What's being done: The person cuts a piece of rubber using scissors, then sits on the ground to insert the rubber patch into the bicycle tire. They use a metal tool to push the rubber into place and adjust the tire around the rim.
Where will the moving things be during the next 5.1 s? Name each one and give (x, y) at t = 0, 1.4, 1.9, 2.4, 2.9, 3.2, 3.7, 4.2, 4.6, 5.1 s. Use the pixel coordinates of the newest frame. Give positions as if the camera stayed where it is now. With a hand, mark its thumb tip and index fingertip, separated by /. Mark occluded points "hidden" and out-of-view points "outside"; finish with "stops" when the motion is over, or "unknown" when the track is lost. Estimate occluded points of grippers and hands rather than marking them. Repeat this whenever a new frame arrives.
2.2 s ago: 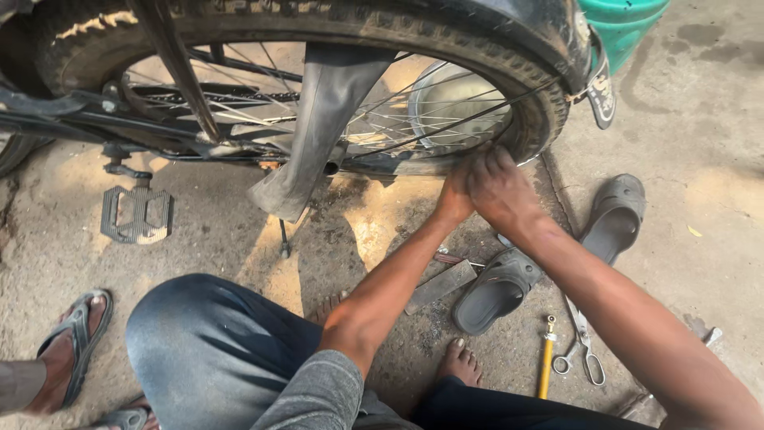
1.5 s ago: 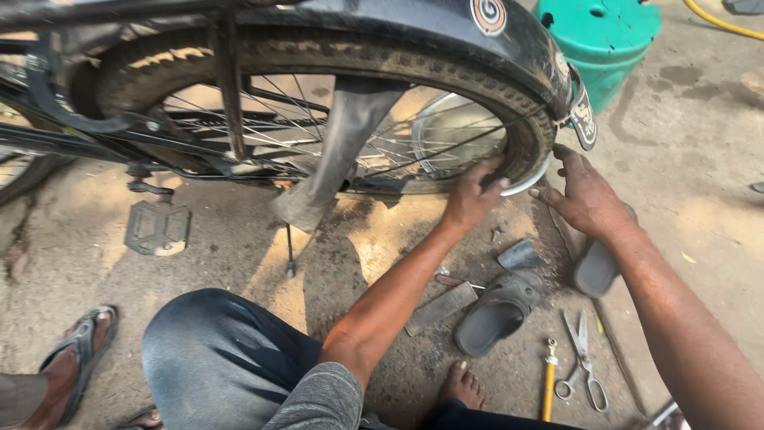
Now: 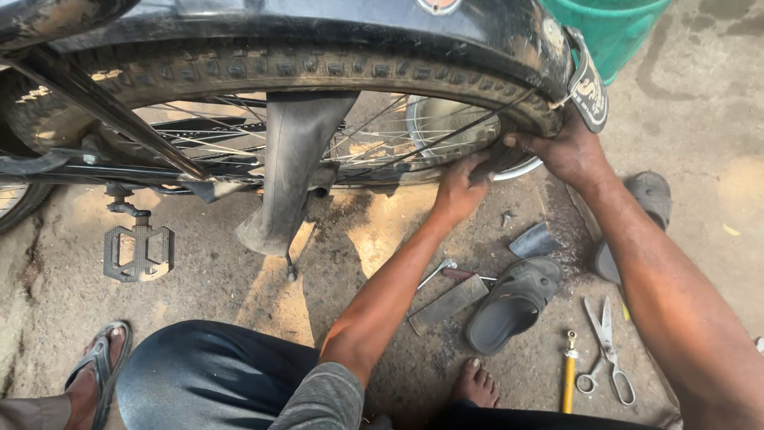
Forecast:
gray rubber inner tube: (290, 173) (299, 186) (215, 218) (224, 221) (227, 215) (223, 220) (227, 220) (225, 202) (231, 199) (227, 193)
left hand: (492, 183)/(485, 157) (510, 144)/(503, 130) (453, 215)/(436, 172) (460, 196)/(453, 166) (494, 182)/(488, 157) (509, 161)/(499, 138) (510, 150)/(498, 147) (480, 142)/(478, 130) (471, 207)/(450, 173) (472, 176)/(466, 158)
right hand: (508, 142)/(532, 95) (509, 142)/(529, 104) (507, 117)/(512, 98) (506, 108)/(521, 83) (502, 110)/(511, 77) (505, 110)/(517, 76) (500, 135)/(514, 101) (508, 128)/(517, 92) (506, 124)/(518, 94) (504, 124)/(517, 86)

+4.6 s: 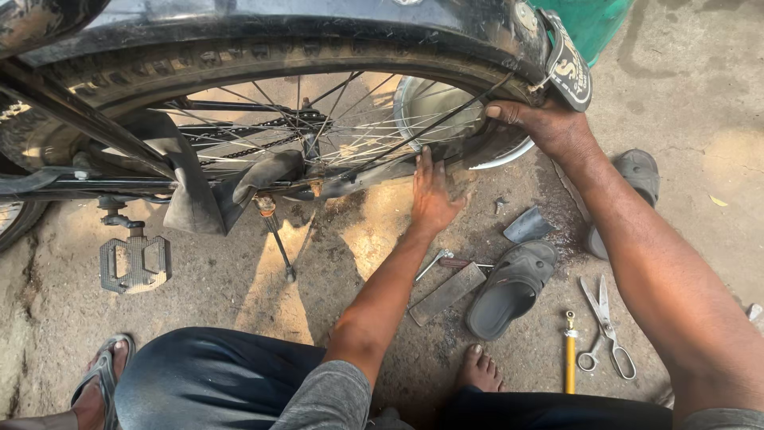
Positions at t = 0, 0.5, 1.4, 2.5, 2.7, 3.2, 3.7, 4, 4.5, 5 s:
bicycle rear wheel with black tire: (310, 137) (306, 134) (302, 145) (315, 152) (313, 148) (384, 124) (353, 125) (286, 144) (288, 142) (286, 136)
gray rubber inner tube: (227, 203) (222, 198) (212, 201) (371, 189) (375, 189) (380, 185) (355, 173) (179, 189) (222, 177) (223, 174)
left hand: (464, 196)/(441, 164) (462, 166)/(456, 148) (486, 125)/(462, 137) (445, 73)/(418, 47) (456, 148)/(427, 115) (458, 158)/(460, 130) (418, 183)/(411, 159) (440, 182)/(412, 156) (447, 158)/(435, 127) (465, 121)/(451, 118)
right hand: (490, 111)/(500, 82) (489, 111)/(499, 73) (485, 87)/(480, 57) (461, 114)/(460, 78) (452, 121)/(467, 78) (446, 114)/(465, 69) (451, 115)/(473, 67) (452, 116)/(461, 65) (463, 108)/(477, 56) (467, 112)/(462, 72)

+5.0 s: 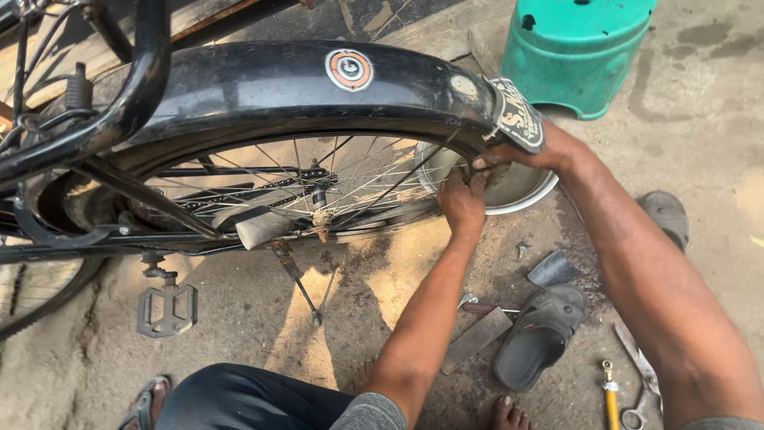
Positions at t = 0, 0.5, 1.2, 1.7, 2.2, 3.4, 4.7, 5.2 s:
gray rubber inner tube: (265, 227) (279, 226) (366, 228) (369, 237) (366, 234) (367, 226) (342, 251) (368, 244)
left hand: (479, 175)/(466, 172) (468, 204)/(454, 188) (460, 231)/(439, 204) (438, 255)/(413, 227) (484, 240)/(446, 202) (472, 200)/(455, 178) (464, 152)/(418, 121) (504, 215)/(455, 178)
right hand: (476, 167)/(470, 134) (479, 171)/(493, 131) (479, 149)/(500, 138) (471, 155)/(495, 139) (473, 161)/(485, 138) (468, 171)/(490, 124) (474, 160)/(486, 129) (490, 162)/(500, 145)

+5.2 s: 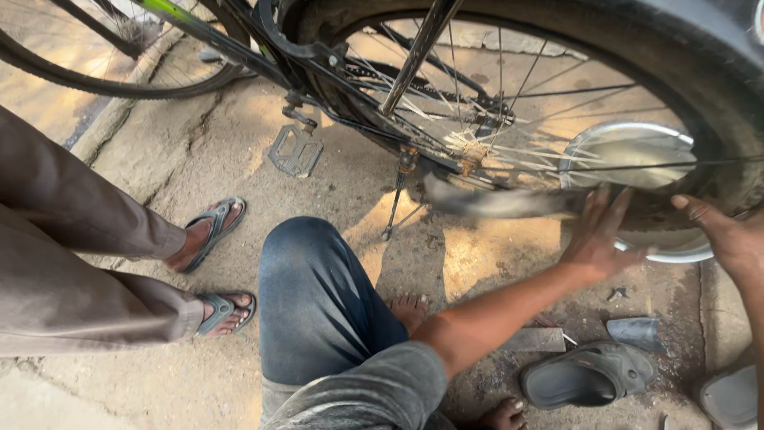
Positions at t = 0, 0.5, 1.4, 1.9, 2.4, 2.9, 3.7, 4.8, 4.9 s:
gray rubber inner tube: (495, 201) (497, 192) (510, 197) (506, 194) (514, 199) (512, 194) (509, 188) hidden hidden
left hand: (655, 256)/(626, 191) (649, 244)/(636, 209) (663, 191)/(658, 151) (687, 197)/(663, 182) (607, 252)/(611, 227) (587, 244)/(577, 222) (658, 241)/(661, 211) (690, 194)/(686, 182) (691, 187)/(693, 173)
right hand: (678, 198)/(700, 187) (678, 215)/(688, 202) (668, 191)/(726, 166) (697, 188)/(718, 154) (703, 208)/(737, 160) (682, 210)/(737, 161) (679, 184)/(726, 155) (676, 189)/(724, 166) (687, 182)/(731, 151)

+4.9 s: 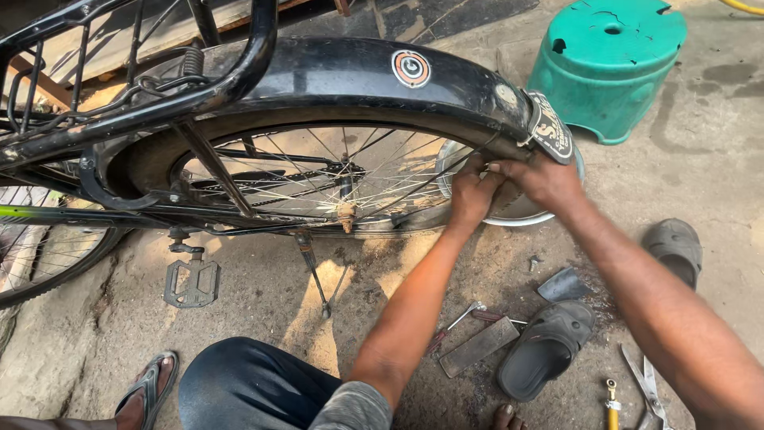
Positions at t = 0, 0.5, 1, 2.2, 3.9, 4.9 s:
left hand: (501, 167)/(500, 156) (480, 212)/(476, 197) (476, 233)/(461, 208) (499, 177)/(505, 166) (471, 202)/(472, 192) (572, 350)/(585, 327)
right hand: (492, 167)/(506, 135) (500, 191)/(508, 138) (500, 174)/(533, 137) (486, 175)/(501, 145) unknown

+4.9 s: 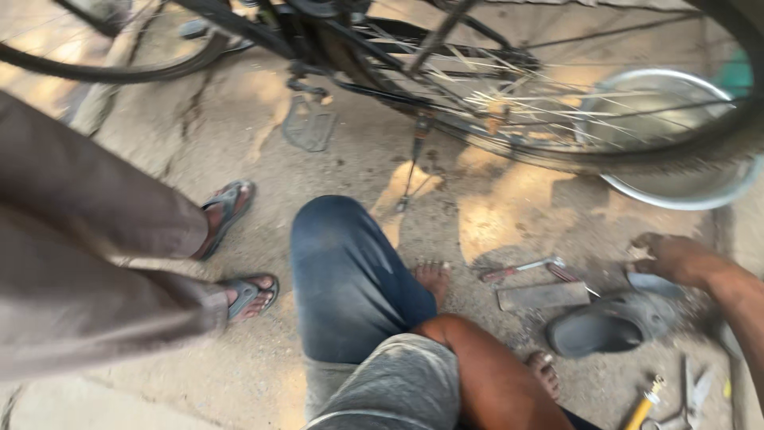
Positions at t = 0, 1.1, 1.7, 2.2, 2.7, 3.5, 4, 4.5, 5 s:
metal tire lever with red handle: (519, 268) (519, 268) (529, 264) (538, 260) (629, 175) (625, 163) (637, 170) outside outside
right hand: (631, 266)/(635, 242) (580, 241)/(580, 231) (499, 241)/(506, 237) (537, 250)/(539, 249) (625, 161)/(622, 153) (658, 139)/(645, 127) (673, 139)/(653, 139) outside outside/(751, 223)

